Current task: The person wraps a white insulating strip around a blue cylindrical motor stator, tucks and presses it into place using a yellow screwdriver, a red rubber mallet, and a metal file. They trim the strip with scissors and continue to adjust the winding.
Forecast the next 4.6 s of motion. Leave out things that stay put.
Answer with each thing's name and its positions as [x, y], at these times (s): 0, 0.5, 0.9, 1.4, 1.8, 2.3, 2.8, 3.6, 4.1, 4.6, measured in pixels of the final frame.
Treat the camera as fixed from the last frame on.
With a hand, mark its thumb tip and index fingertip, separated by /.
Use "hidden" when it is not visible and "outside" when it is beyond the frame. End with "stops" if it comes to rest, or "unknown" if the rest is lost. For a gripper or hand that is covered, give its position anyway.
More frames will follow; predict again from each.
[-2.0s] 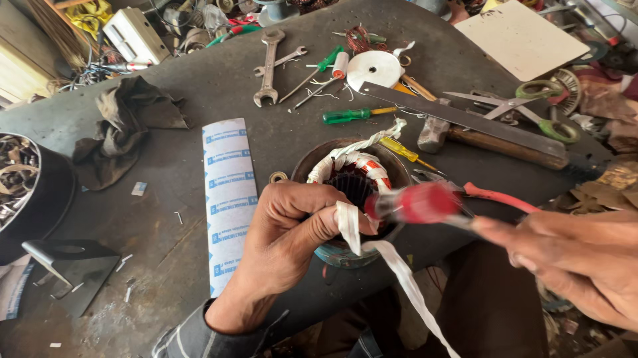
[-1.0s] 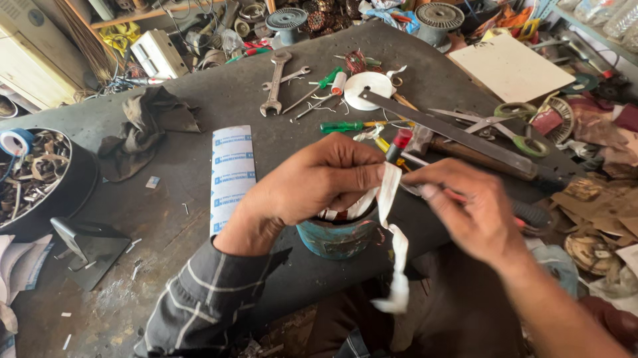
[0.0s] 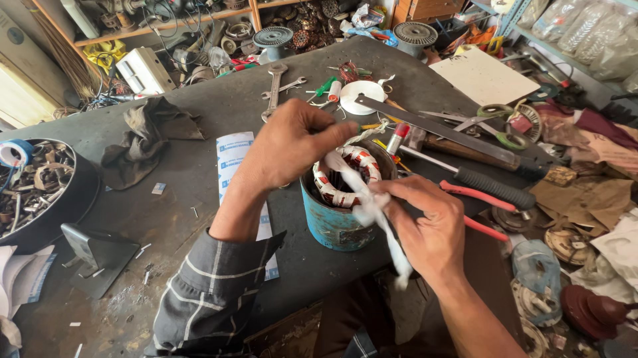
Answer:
long white insulating strip: [371, 207] [343, 229] [327, 220] [326, 221] [327, 219] [326, 220] [347, 214] [341, 230] [354, 240] [345, 222]
left hand: [348, 134]/[316, 159] [371, 200]/[376, 165] [366, 186]/[409, 144] [361, 181]/[403, 120] [363, 178]/[408, 119] [355, 163]/[398, 123] [360, 181]/[364, 165] [362, 185]/[400, 142] [362, 184]/[403, 120] [364, 180]/[400, 118]
right hand: [386, 201]/[382, 183] [397, 197]/[391, 188] [382, 210]/[381, 199] [374, 190]/[377, 178] [357, 205]/[368, 193] [389, 198]/[392, 192] [393, 190]/[387, 185] [380, 210]/[382, 202] [382, 174]/[380, 160] [377, 189]/[376, 170]

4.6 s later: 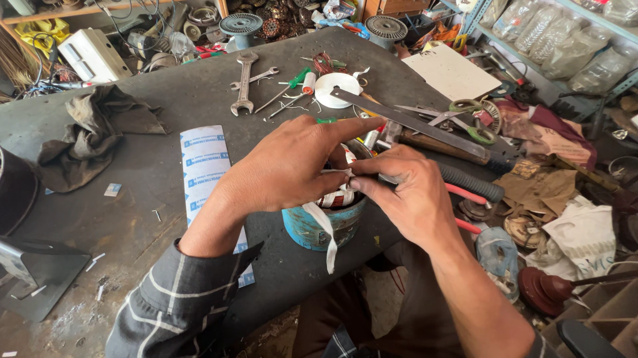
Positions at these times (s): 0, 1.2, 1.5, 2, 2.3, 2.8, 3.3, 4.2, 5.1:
long white insulating strip: [325, 223] [302, 219] [295, 214] [312, 210] [311, 231] [316, 235] [374, 240] [355, 222] [337, 234]
green-handled scissors: [449, 115] [449, 115] [449, 115] [449, 115] [449, 115] [465, 119] [528, 118] [381, 233] [367, 216]
left hand: [344, 179]/[382, 113] [327, 179]/[366, 140] [323, 180]/[367, 144] [331, 183]/[324, 174] [328, 194]/[322, 180] [338, 176]/[327, 174] [341, 183]/[329, 180] [337, 198]/[335, 187] [338, 207]/[334, 198]
right hand: [357, 187]/[356, 167] [391, 201]/[381, 189] [393, 202]/[388, 190] [441, 137]/[433, 124] [484, 127]/[452, 103] [486, 134]/[456, 112] [525, 148]/[525, 104] [417, 267]/[343, 261] [382, 246]/[334, 248]

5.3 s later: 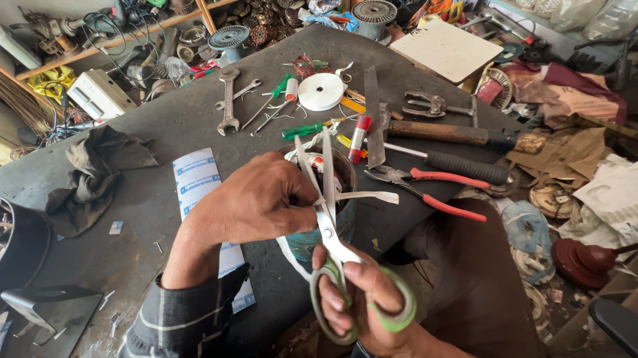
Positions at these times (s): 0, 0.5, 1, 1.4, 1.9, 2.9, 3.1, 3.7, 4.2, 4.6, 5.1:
long white insulating strip: [290, 257] [290, 249] [181, 222] [125, 228] [44, 238] stops
green-handled scissors: [328, 236] [323, 232] [341, 311] [386, 298] [398, 303] [351, 252] [335, 236] [329, 239] [324, 237] [323, 235] [372, 272]
left hand: [313, 220]/[311, 207] [307, 224]/[308, 211] [131, 154]/[120, 148] [201, 165]/[198, 123] [341, 207]/[379, 154] [325, 187]/[359, 141] [323, 190]/[350, 131] [325, 210]/[362, 130] [313, 221]/[364, 136] [304, 220]/[355, 134] [221, 155]/[185, 87]
right hand: [351, 261]/[313, 265] [350, 264]/[309, 260] [356, 353]/[336, 328] [417, 355]/[379, 315] [436, 357]/[396, 321] [395, 287]/[332, 280] [369, 263]/[311, 262] [347, 265]/[308, 268] [349, 267]/[309, 270] [350, 266]/[309, 266] [368, 338]/[344, 273]

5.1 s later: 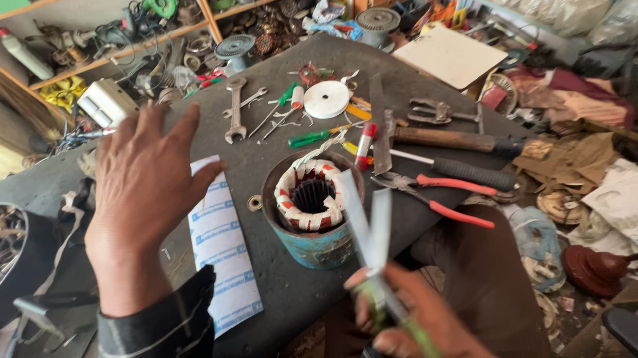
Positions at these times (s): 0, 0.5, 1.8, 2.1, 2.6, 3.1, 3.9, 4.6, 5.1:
green-handled scissors: [375, 278] [402, 183] [386, 189] stops
long flat metal file: [379, 123] [379, 123] [487, 114] [474, 151] [447, 185] [461, 158] [448, 166] [422, 112] [403, 68]
left hand: [228, 164]/[193, 99] [305, 183]/[293, 157] [292, 157]/[298, 146] [288, 157]/[293, 144] [283, 154]/[287, 145] [286, 152]/[290, 144] [283, 151]/[287, 144] [282, 150]/[287, 144] [283, 154]/[291, 115]
right hand: [372, 344]/[347, 280] [428, 211]/[406, 168] [453, 116]/[478, 100] [393, 161]/[401, 151] [382, 183]/[386, 179] [394, 158]/[401, 156] [375, 173]/[366, 165] [370, 144]/[361, 138] [361, 111]/[347, 102]

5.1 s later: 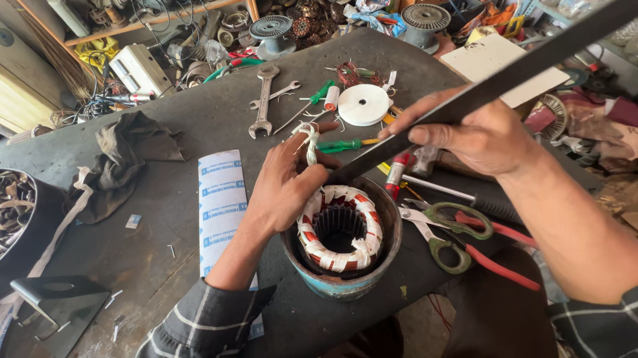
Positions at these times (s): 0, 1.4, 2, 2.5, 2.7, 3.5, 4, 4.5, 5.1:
long flat metal file: [478, 94] [426, 105] [356, 81] [395, 115] [361, 95] [321, 110] [311, 112] [257, 113] [284, 123]
blue cylindrical motor stator: [341, 236] [337, 234] [333, 226] [331, 228] [331, 224] [328, 222] [332, 225] [331, 231] [337, 231]
left hand: [318, 174]/[332, 127] [283, 200]/[301, 132] [261, 178]/[299, 134] [259, 181]/[301, 137] [258, 178]/[301, 137] [259, 180]/[297, 139] [260, 178]/[288, 136] [254, 178]/[299, 140] [291, 188]/[300, 147]
right hand: [418, 139]/[402, 125] [399, 142]/[386, 138] [360, 96]/[350, 107] [381, 133]/[372, 136] [364, 113]/[356, 120] [317, 139]/[319, 136] [301, 142]/[286, 100] [263, 149]/[235, 93] [265, 140]/[260, 132]

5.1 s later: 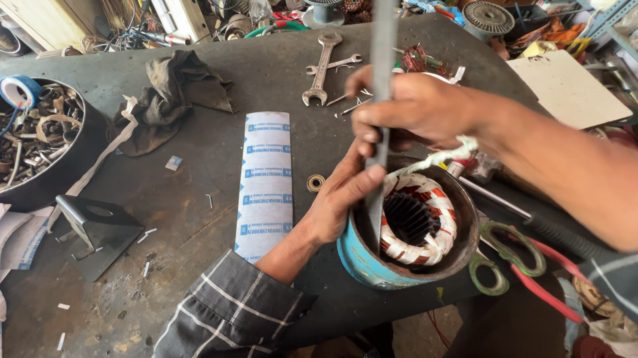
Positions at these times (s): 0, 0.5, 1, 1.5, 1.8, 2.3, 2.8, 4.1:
long flat metal file: [382, 99] [361, 92] [388, 94] [450, 106] [548, 273] [503, 293] [493, 308] [550, 246]
left hand: [375, 169]/[379, 129] [377, 172]/[378, 133] [385, 182]/[374, 121] [362, 177]/[370, 116] [387, 193]/[377, 118] [379, 197]/[388, 125] [374, 196]/[395, 129] [357, 201]/[403, 138]
right hand: [361, 114]/[348, 104] [347, 118]/[339, 109] [356, 115]/[354, 110] [500, 62]/[473, 87] [629, 273]/[600, 280] outside/[559, 357] [538, 351]/[550, 351] [548, 261]/[527, 244]

